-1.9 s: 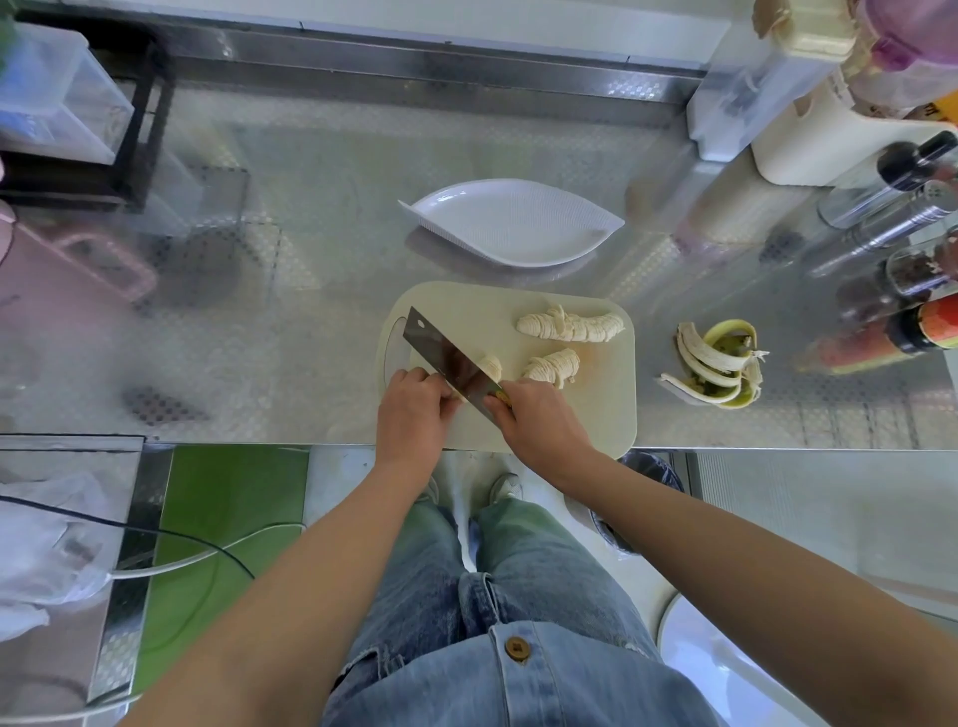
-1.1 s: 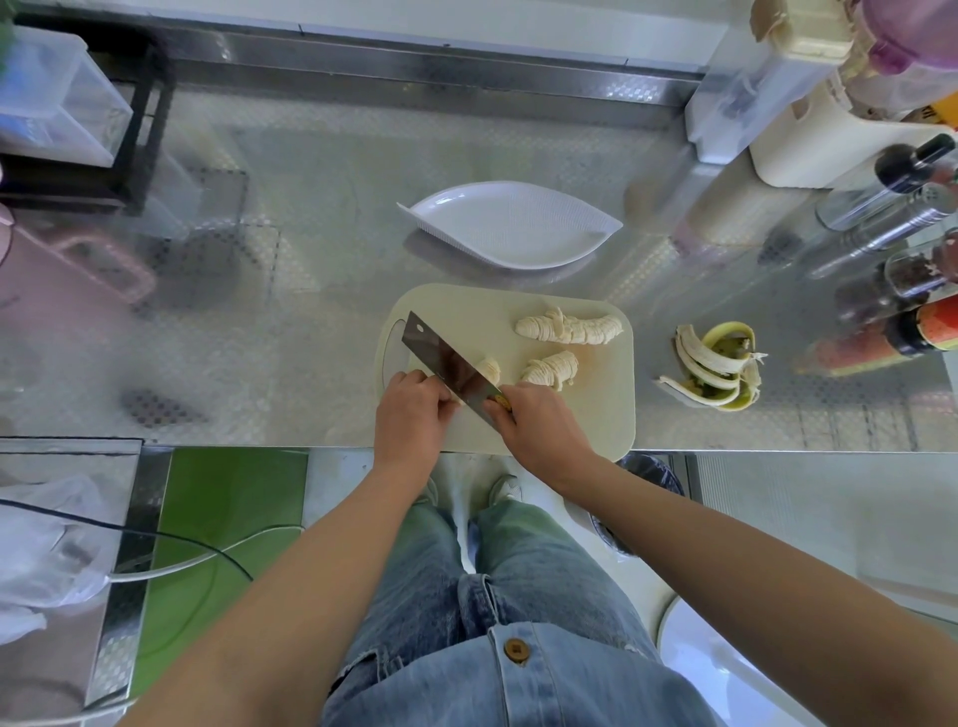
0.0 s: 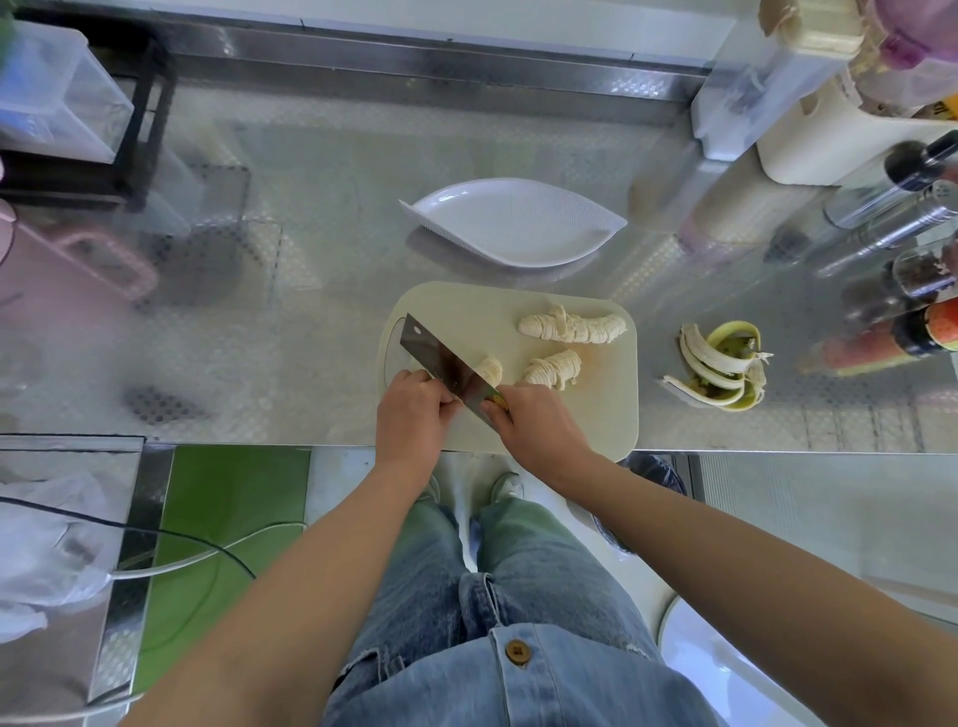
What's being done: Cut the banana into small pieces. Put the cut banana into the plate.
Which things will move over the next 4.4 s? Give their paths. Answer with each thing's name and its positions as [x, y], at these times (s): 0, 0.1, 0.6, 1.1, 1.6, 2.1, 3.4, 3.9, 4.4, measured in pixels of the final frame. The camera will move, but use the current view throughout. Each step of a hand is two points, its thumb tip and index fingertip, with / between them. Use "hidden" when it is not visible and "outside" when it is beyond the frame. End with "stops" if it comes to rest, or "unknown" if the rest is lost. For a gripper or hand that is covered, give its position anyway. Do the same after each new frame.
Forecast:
cleaver with black handle: [449, 369] [447, 370] [450, 364] [444, 368] [477, 354] [578, 321] [571, 304] [509, 333] [485, 355]
peeled banana: [452, 397] [451, 398] [452, 397] [450, 399] [453, 397] [477, 375] hidden hidden hidden
left hand: [452, 403]/[443, 412] [449, 404]/[444, 409] [454, 405]/[444, 413] [450, 403]/[445, 408] [451, 396]/[444, 393] [473, 362]/[470, 353] [544, 276]/[558, 317] [484, 332]/[504, 348] [464, 354]/[498, 380]
right hand: [487, 399]/[508, 421] [486, 401]/[506, 422] [488, 394]/[512, 418] [484, 400]/[506, 421] [502, 385]/[525, 411] [601, 362]/[599, 369] [614, 354]/[603, 331] [535, 391]/[510, 342] [536, 382]/[509, 348]

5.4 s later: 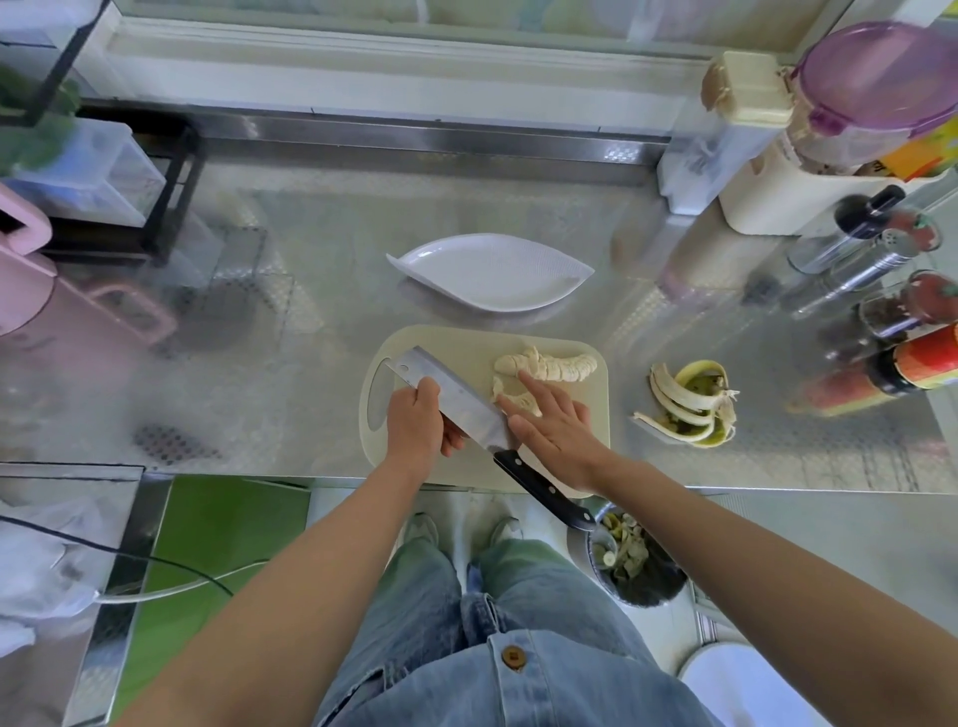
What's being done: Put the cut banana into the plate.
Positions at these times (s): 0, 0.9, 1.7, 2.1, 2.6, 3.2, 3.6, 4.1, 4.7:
cleaver with black handle: [460, 403] [477, 391] [515, 373] [605, 352] [633, 370] [608, 399] [590, 394] [585, 397] [609, 394]
long row of banana slices: [546, 366] [546, 366] [546, 366] [546, 366] [546, 366] [546, 366] [558, 358] [564, 362] [595, 348]
left hand: [432, 392]/[456, 412] [444, 376]/[471, 410] [479, 322]/[500, 368] [489, 358]/[495, 363] [508, 364]/[514, 351] [511, 365]/[520, 344] [514, 369]/[523, 345] [529, 377]/[529, 349] [522, 369]/[520, 366]
right hand: [513, 416]/[496, 390] [527, 349]/[507, 362] [543, 407]/[532, 391] [621, 383]/[624, 406] [643, 403]/[640, 429] [628, 428]/[642, 448] [619, 416]/[634, 433] [616, 415]/[631, 433] [641, 405]/[657, 426]

